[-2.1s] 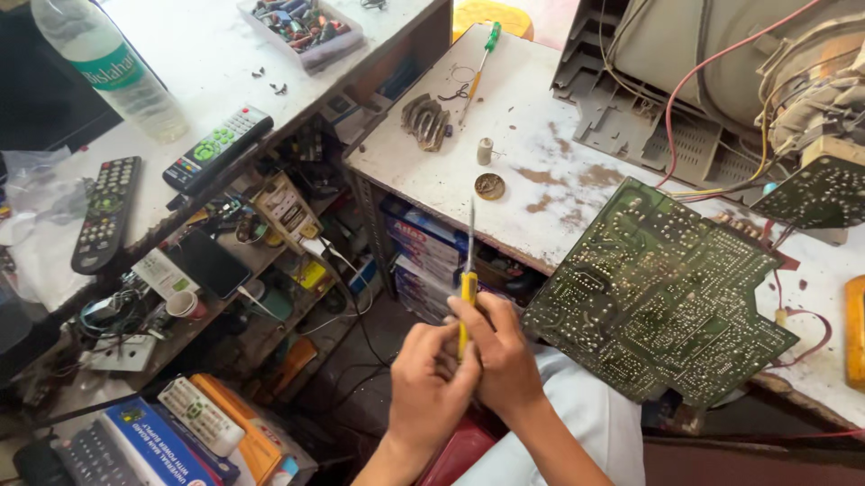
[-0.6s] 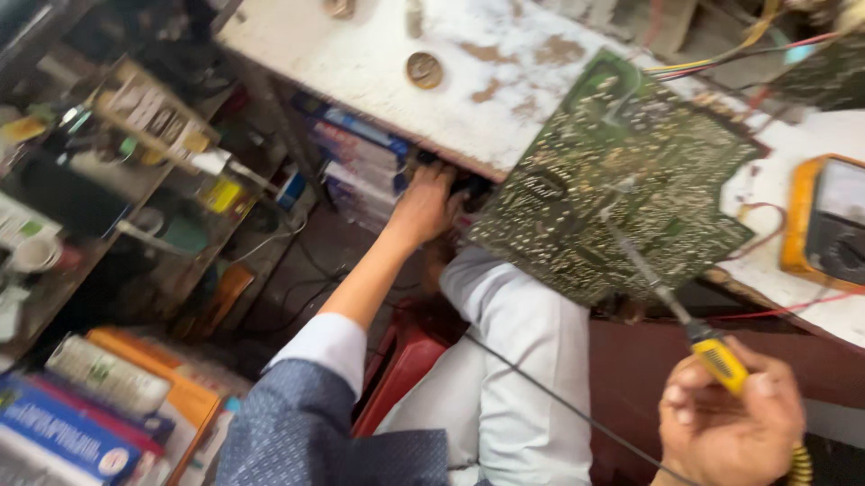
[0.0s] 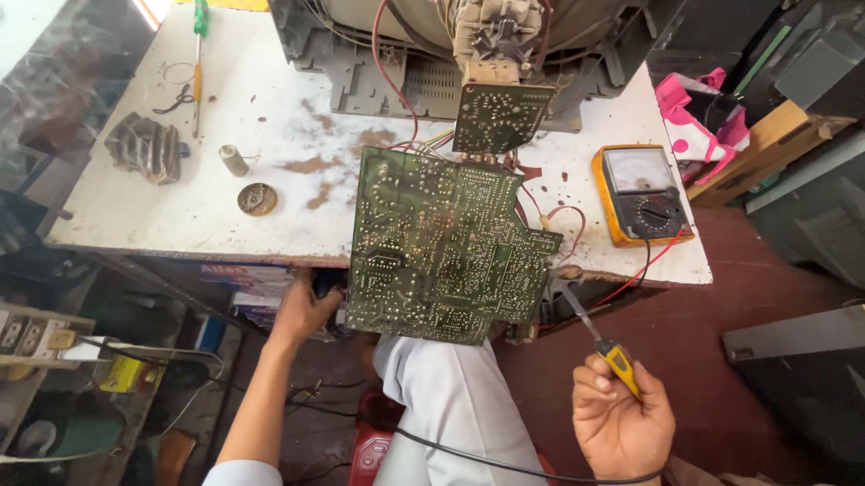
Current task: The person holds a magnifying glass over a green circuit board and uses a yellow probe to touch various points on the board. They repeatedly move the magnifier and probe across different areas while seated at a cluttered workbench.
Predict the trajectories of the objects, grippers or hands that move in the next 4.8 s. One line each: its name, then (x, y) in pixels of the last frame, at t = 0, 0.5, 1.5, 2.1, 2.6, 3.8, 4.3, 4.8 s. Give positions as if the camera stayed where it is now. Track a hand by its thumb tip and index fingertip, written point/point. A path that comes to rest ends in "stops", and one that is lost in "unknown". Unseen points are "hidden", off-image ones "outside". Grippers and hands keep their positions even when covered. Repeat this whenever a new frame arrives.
yellow soldering iron probe: (618, 362) (707, 368) (662, 293) (634, 275) (631, 254) (641, 248) (640, 242) (635, 254)
black magnifying glass: hidden (314, 386) (501, 265) stops
left hand: (345, 286)/(326, 253) (339, 443)/(316, 402) (503, 327)/(487, 289) (502, 324)/(484, 288) stops
right hand: (642, 368)/(618, 355) (734, 375)/(709, 365) (650, 281)/(640, 272) (619, 263)/(607, 260) (600, 247)/(595, 229) (607, 232)/(602, 228) (603, 234)/(597, 225) (604, 241)/(599, 233)

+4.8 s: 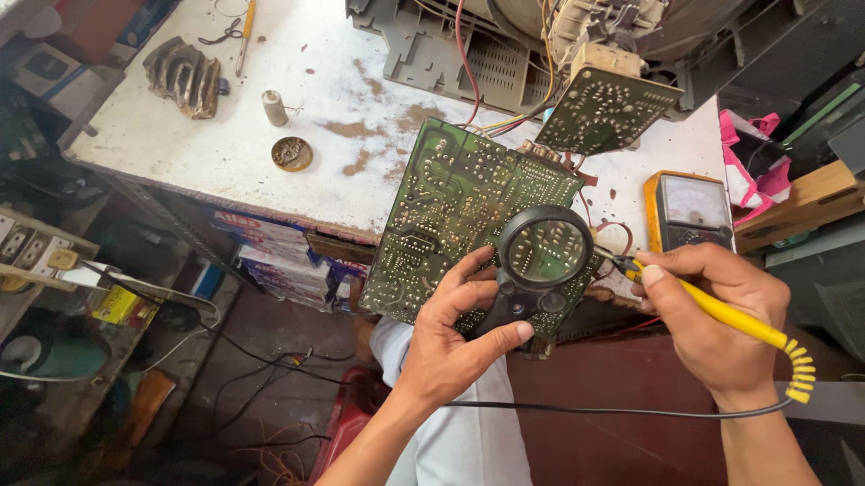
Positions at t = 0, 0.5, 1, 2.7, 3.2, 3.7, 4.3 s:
yellow soldering iron probe: (687, 290) (685, 295) (683, 299) outside outside outside (529, 380)
black magnifying glass: (538, 269) (538, 270) (537, 270) hidden hidden (262, 345) (233, 322)
right hand: (654, 269)/(650, 261) (649, 272)/(643, 267) (650, 272)/(645, 270) outside outside outside (537, 380)/(522, 354)

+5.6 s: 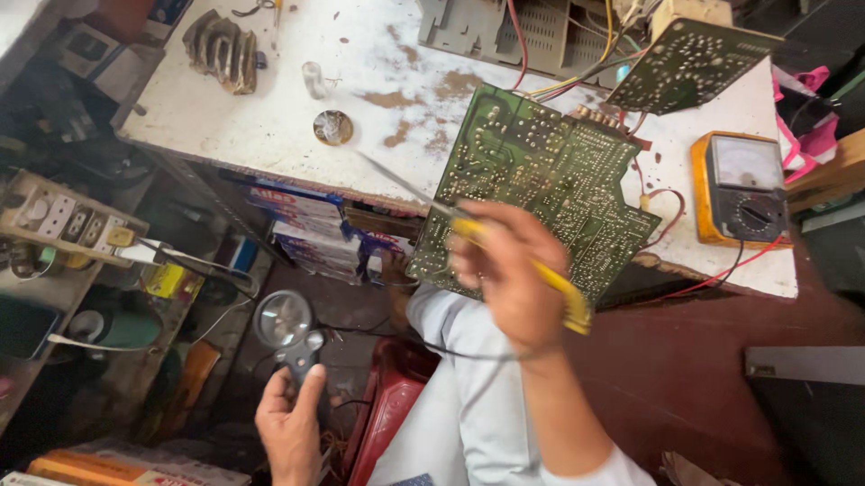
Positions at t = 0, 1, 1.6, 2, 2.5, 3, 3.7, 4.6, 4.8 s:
yellow soldering iron probe: (484, 236) (631, 325) (623, 315) (621, 312) (621, 312) (616, 311) (602, 317) (612, 311) (612, 311)
black magnifying glass: (291, 335) (526, 244) stops
left hand: (316, 372)/(315, 368) (509, 298)/(491, 264) (508, 299)/(492, 266) stops
right hand: (496, 237)/(474, 219) (612, 307)/(618, 290) (602, 297)/(607, 279) (601, 294)/(605, 278) (602, 295)/(606, 280) (598, 295)/(601, 281) (584, 297)/(593, 284) (592, 293)/(598, 280) (593, 292)/(598, 280)

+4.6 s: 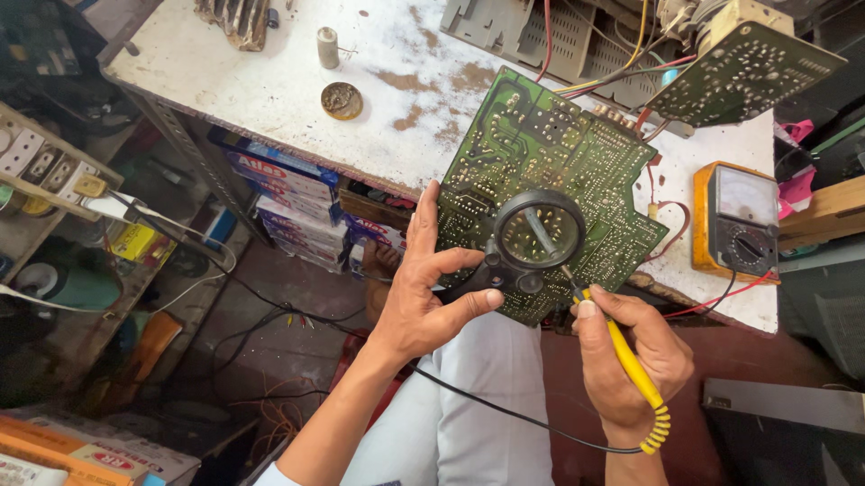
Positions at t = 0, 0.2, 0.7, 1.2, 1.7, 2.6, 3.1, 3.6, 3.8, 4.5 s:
yellow soldering iron probe: (608, 324) (608, 324) (609, 325) (607, 326) (605, 325) (594, 346) (597, 342) (600, 341) (607, 344) (585, 295)
right hand: (590, 304)/(597, 292) (591, 303)/(597, 291) (591, 303)/(598, 291) (591, 305)/(597, 293) (589, 304)/(595, 292) (581, 326)/(588, 312) (581, 324)/(587, 311) (584, 323)/(589, 310) (594, 323)/(595, 310) (589, 286)/(580, 276)

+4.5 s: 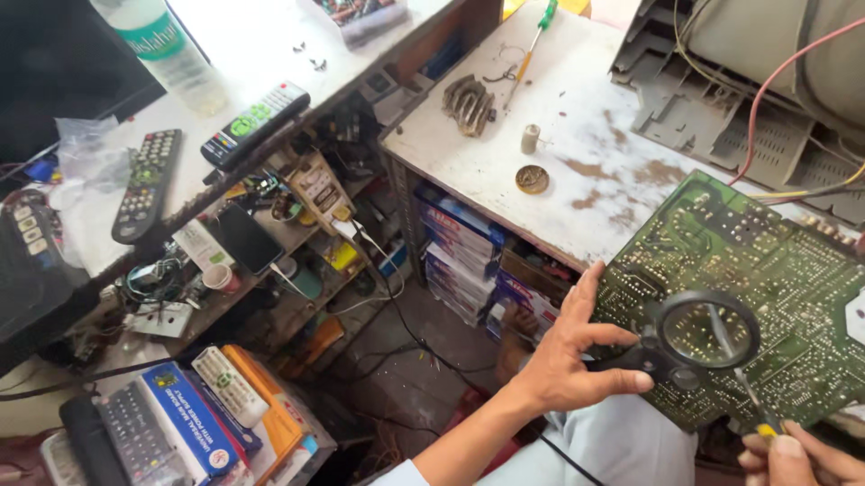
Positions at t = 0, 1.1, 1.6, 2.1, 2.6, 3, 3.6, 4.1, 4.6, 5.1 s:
yellow soldering iron probe: (768, 431) outside outside outside outside outside outside outside outside outside
black magnifying glass: (687, 342) (687, 341) (673, 329) (662, 314) (610, 331) (616, 369) (724, 388) (692, 386) (676, 378) (668, 378)
left hand: (642, 389)/(632, 350) (652, 389)/(645, 347) (638, 380)/(631, 342) (631, 368)/(622, 332) (588, 379)/(582, 342) (597, 417)/(597, 385) (699, 444)/(689, 404) (664, 440)/(664, 399) (657, 434)/(659, 396) (650, 432)/(650, 394)
right hand: (775, 421)/(764, 406) outside outside/(817, 480) outside/(815, 483) outside outside outside outside outside outside

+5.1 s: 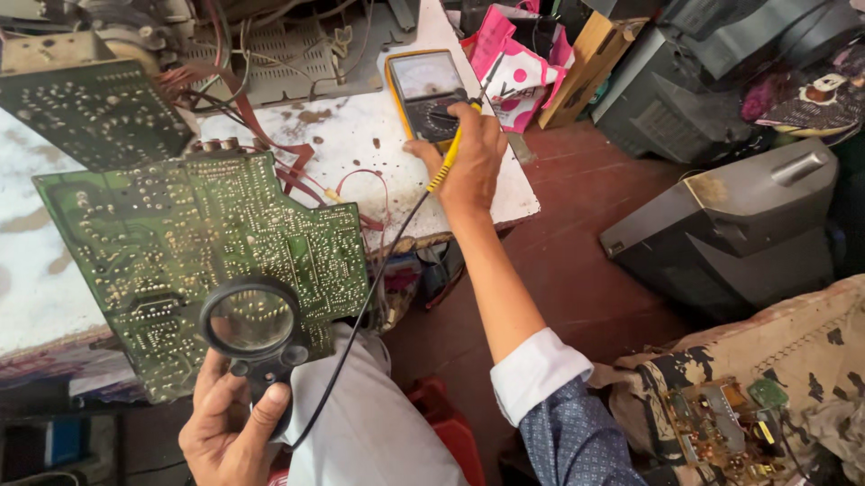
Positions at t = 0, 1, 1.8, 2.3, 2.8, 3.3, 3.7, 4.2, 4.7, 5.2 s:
yellow soldering iron probe: (459, 135) (588, 248) (581, 246) (566, 262) (513, 250) (533, 257) (472, 262) (462, 218) (455, 308) (429, 311)
black magnifying glass: (257, 337) (259, 339) (257, 341) (264, 336) (267, 334) (252, 340) (184, 348) (266, 352) (276, 297) (300, 307)
large green circuit board: (203, 267) (203, 267) (203, 267) (203, 267) (203, 267) (203, 267) (203, 267) (244, 256) (236, 254) (236, 254)
left hand: (281, 392)/(257, 364) (282, 394)/(254, 355) (281, 395)/(255, 357) (283, 392)/(264, 357) (285, 390)/(267, 354) (270, 397)/(249, 364) (217, 400)/(200, 380) (277, 408)/(260, 376) (288, 365)/(274, 337) (311, 369)/(298, 335)
right hand: (409, 144)/(455, 108) (586, 232)/(578, 234) (579, 228)/(569, 233) (562, 244)/(553, 248) (504, 234)/(499, 233) (539, 247)/(531, 246) (493, 261)/(471, 258) (483, 216)/(454, 211) (472, 303)/(458, 297) (436, 300)/(434, 308)

